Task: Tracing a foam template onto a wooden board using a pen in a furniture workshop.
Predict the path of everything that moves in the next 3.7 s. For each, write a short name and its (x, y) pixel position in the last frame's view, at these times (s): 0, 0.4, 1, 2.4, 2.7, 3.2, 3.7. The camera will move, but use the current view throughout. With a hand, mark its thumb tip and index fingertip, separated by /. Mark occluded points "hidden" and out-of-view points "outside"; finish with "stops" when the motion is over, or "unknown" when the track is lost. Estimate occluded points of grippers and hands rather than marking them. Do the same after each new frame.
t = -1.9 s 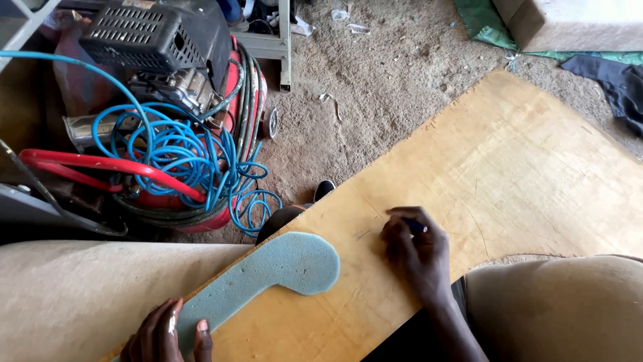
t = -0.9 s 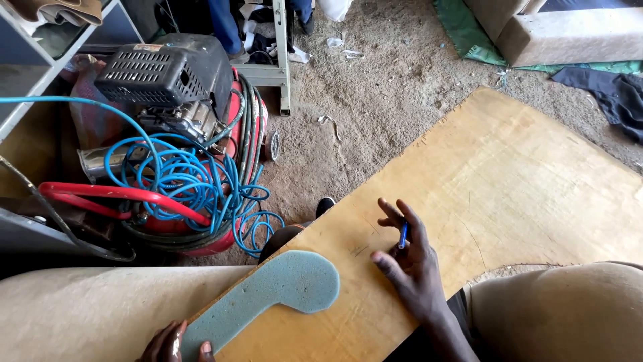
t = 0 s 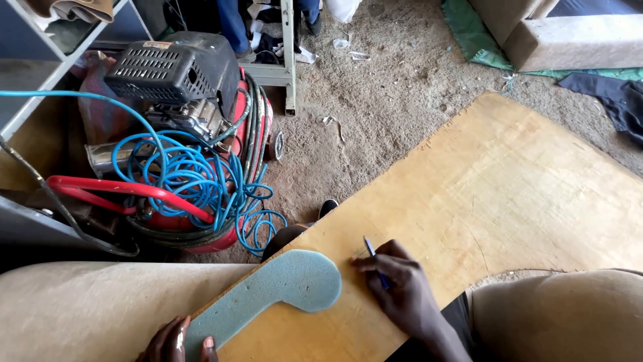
blue ballpoint pen: (376, 262) (395, 249) (417, 238) (378, 230) stops
right hand: (374, 266)/(356, 258) (384, 262)/(364, 254) (406, 247)/(415, 213) (368, 234)/(364, 236) (367, 236)/(364, 237) (370, 233)/(367, 234) (372, 236)/(367, 238)

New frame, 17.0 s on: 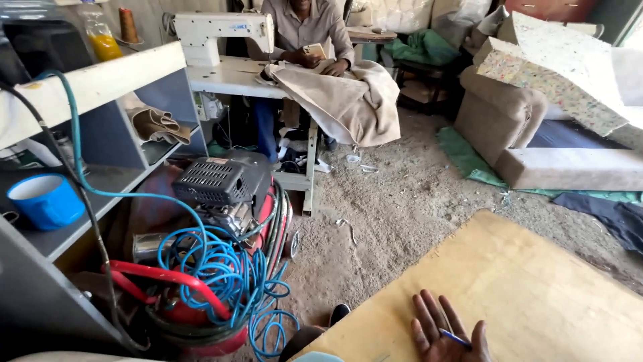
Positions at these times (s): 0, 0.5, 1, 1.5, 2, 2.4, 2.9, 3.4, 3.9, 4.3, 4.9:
blue ballpoint pen: (455, 339) (458, 345) (466, 358) outside outside outside outside outside outside outside outside
right hand: (483, 321)/(439, 297) (484, 325)/(442, 303) (452, 322)/(417, 307) outside outside outside outside outside outside outside outside

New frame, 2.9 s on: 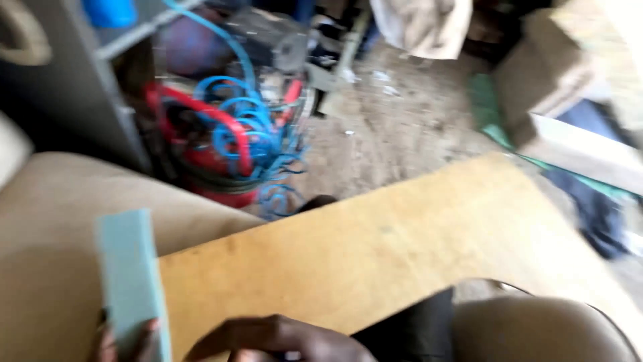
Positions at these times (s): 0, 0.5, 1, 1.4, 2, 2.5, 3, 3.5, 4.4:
light blue foam template: (136, 307) (160, 323) outside outside (116, 361) outside outside outside (114, 360)
blue ballpoint pen: (248, 338) (287, 304) (271, 320) (259, 318) (233, 323) (235, 319) (225, 321) (225, 320) (208, 294)
left hand: (157, 322)/(129, 315) (160, 312)/(141, 302) (86, 340)/(94, 324) (119, 337)/(122, 327) (119, 319)/(112, 293) (119, 325)/(104, 299) (88, 338)/(75, 306) (116, 328)/(115, 299) (122, 327)/(121, 294)
right hand: (250, 352)/(212, 360) (302, 271)/(256, 299) (277, 286)/(246, 328) (263, 284)/(232, 326) (228, 293)/(205, 338) (234, 284)/(219, 332) (223, 287)/(209, 333) (219, 288)/(206, 334) (167, 289)/(179, 304)

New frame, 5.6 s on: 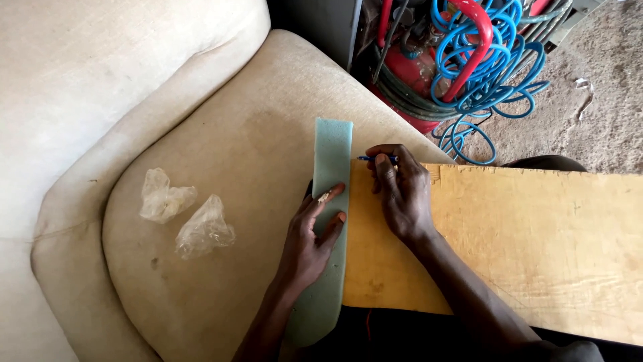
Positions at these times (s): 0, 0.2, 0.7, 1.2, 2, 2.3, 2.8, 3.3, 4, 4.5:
blue ballpoint pen: (376, 159) (373, 161) (370, 162) (370, 164) (370, 172) (372, 168) (371, 177) (371, 200) (382, 180) (374, 209)
right hand: (385, 155)/(369, 154) (378, 157)/(365, 156) (375, 156)/(362, 156) (368, 160)/(358, 159) (369, 166)/(358, 169) (366, 163)/(358, 158) (365, 169)/(357, 173) (362, 190)/(357, 197) (379, 181)/(368, 176) (366, 204)/(358, 203)

